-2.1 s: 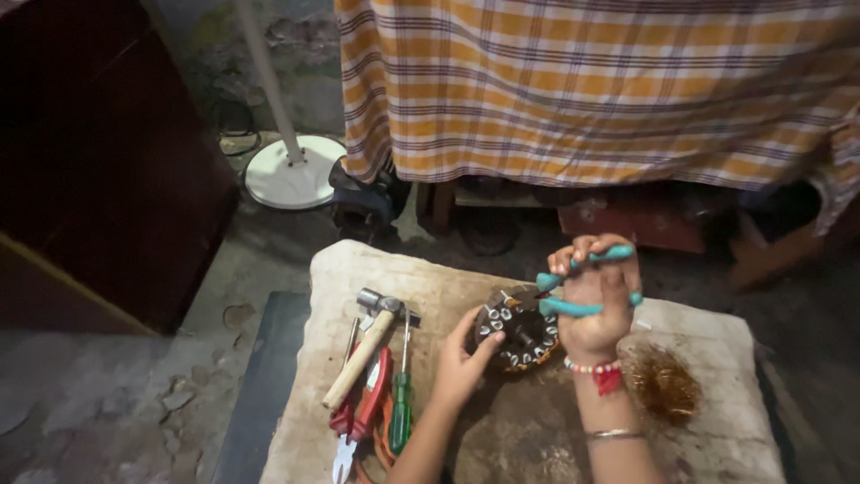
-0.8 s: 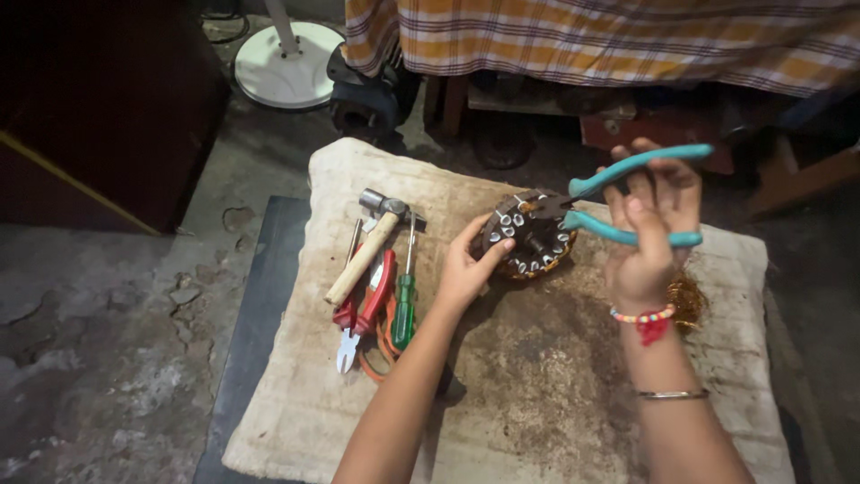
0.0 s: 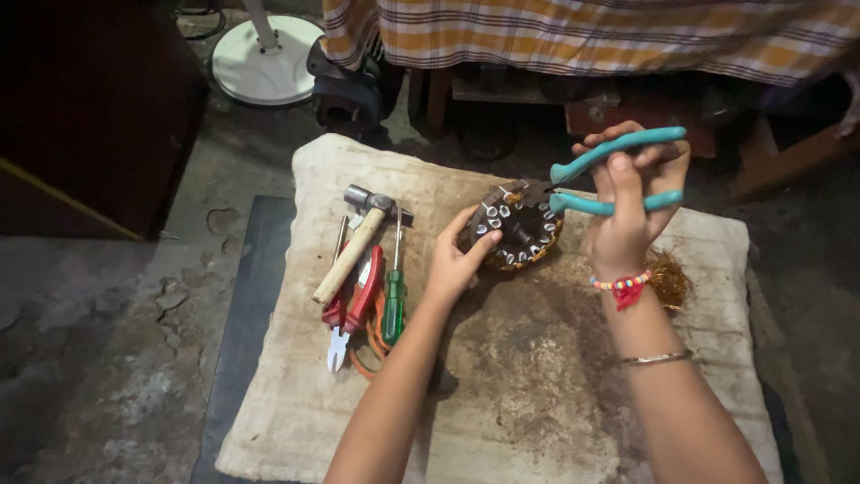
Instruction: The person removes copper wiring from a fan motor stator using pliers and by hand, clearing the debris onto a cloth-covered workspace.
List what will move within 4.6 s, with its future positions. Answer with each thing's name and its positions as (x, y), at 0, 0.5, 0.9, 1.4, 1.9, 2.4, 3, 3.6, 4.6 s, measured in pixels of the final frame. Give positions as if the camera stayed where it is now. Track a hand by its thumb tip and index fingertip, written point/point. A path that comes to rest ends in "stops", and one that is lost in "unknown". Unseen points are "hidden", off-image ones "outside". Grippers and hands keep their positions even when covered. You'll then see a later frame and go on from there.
teal-handled pliers: (580, 186) (579, 181) (579, 179) (604, 176) (580, 181) (567, 187) (566, 174) (612, 172) (571, 180)
right hand: (615, 157)/(640, 158) (588, 146)/(626, 120) (645, 110)/(637, 116) (704, 134)/(669, 138) (618, 160)/(615, 133) (578, 183)/(581, 146) (612, 119)/(607, 115) (718, 125)/(691, 131) (623, 159)/(599, 143)

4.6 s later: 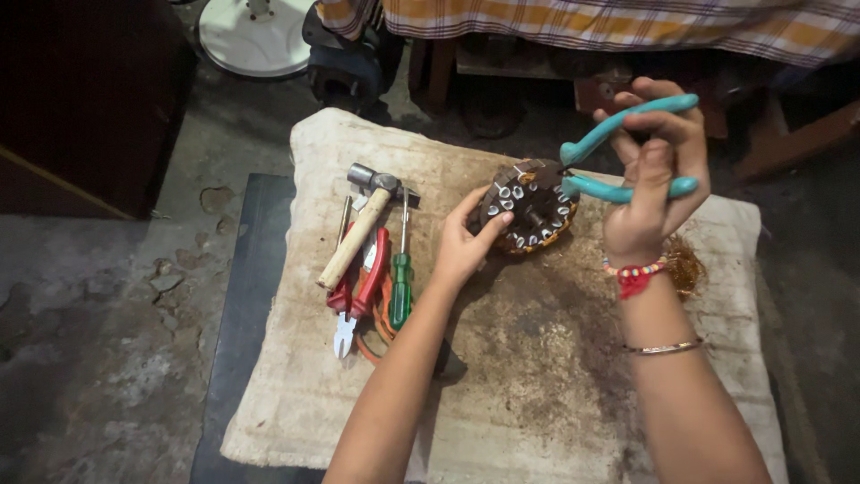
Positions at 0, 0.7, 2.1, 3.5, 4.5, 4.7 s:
teal-handled pliers: (598, 164) (592, 175) (787, 204) (618, 263) (678, 218) (634, 182)
right hand: (661, 142)/(630, 124) (615, 180)/(637, 125) outside/(845, 149) (589, 196)/(609, 163) (710, 218)/(709, 159) (652, 196)/(661, 125)

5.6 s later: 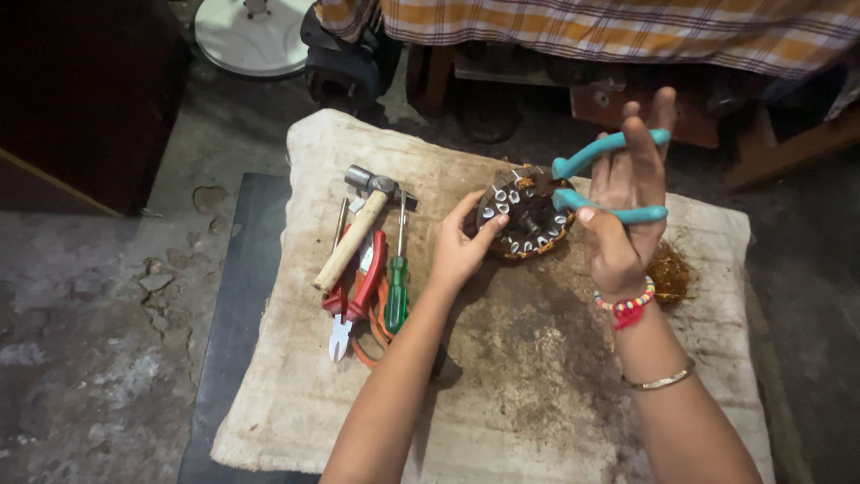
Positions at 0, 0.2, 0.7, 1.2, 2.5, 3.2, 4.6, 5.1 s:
teal-handled pliers: (585, 184) (589, 192) (594, 171) (615, 188) (607, 170) (586, 172) (585, 287) (585, 287)
right hand: (587, 217)/(627, 133) (604, 198)/(646, 182) (664, 107)/(656, 123) (771, 146)/(717, 167) (691, 116)/(704, 121) (631, 159)/(624, 102) (583, 216)/(596, 195) (545, 193)/(547, 181)

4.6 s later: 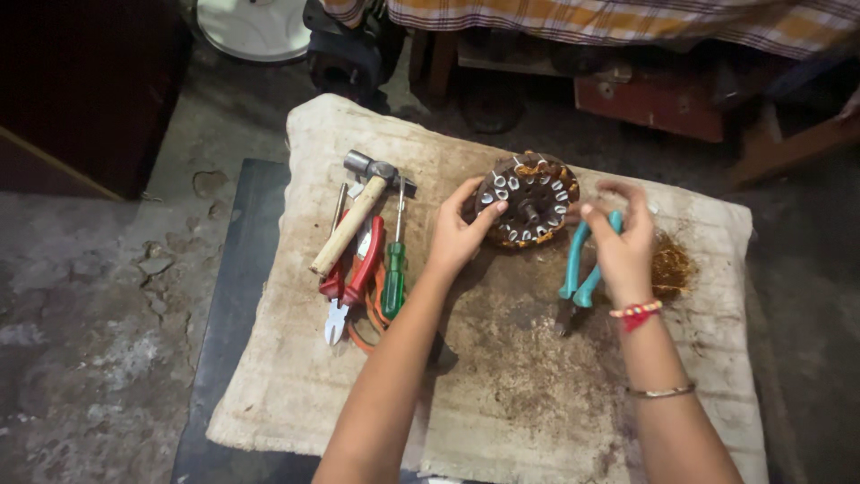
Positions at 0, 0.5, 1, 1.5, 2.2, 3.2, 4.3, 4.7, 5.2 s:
right hand: (581, 204)/(594, 183) (543, 180)/(545, 168) (633, 148)/(637, 151) (659, 231)/(668, 202) (537, 188)/(553, 189) (531, 186)/(545, 156) (681, 240)/(689, 234) (516, 178)/(523, 159) (525, 174)/(542, 163)

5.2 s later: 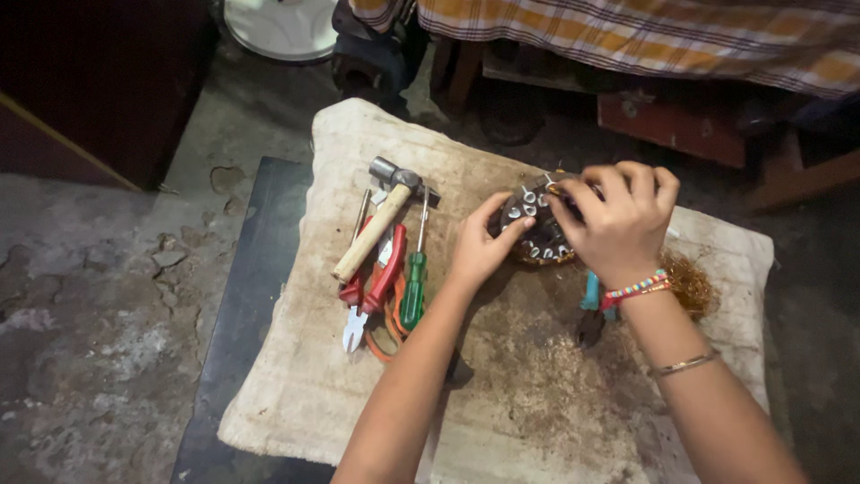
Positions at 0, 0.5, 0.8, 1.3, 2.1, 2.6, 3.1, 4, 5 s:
small bundle of copper wire: (554, 188) (553, 192) (552, 195) (559, 229) hidden hidden (694, 283) (694, 283) hidden
right hand: (552, 194)/(570, 184) (546, 194)/(561, 182) (552, 201)/(566, 191) (559, 248)/(571, 243) (589, 229)/(600, 195) (570, 195)/(575, 185) (567, 189)/(580, 183) (580, 191)/(582, 201) (663, 263)/(680, 250)

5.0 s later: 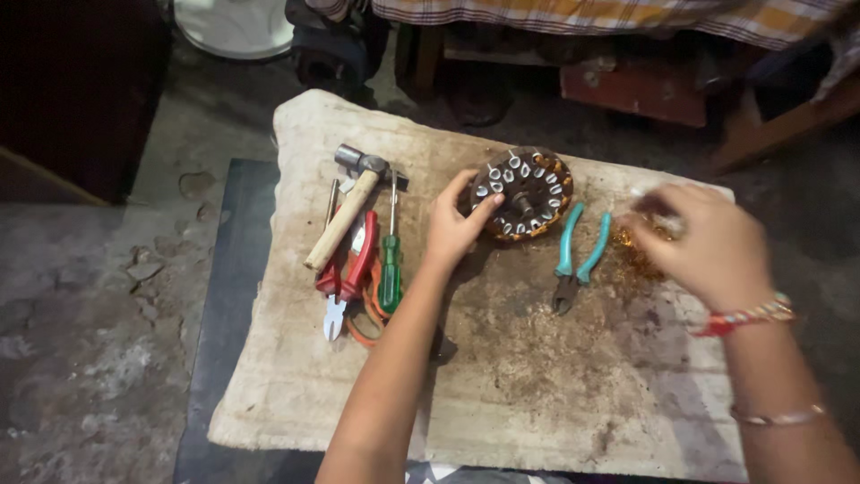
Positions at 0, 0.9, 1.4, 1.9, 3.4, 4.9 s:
teal-handled pliers: (578, 258) (578, 258) (616, 235) (620, 132) (601, 141) (657, 142)
round fan motor stator: (521, 194) (508, 200) (508, 200) (509, 198) (508, 197) (504, 202)
left hand: (500, 198)/(488, 178) (480, 205)/(465, 190) (472, 207)/(466, 197) stops
right hand: (627, 220)/(643, 207) (560, 257)/(586, 225) (584, 235)/(594, 225) (612, 178)/(627, 95) (589, 203)/(623, 128) (568, 196)/(620, 161)

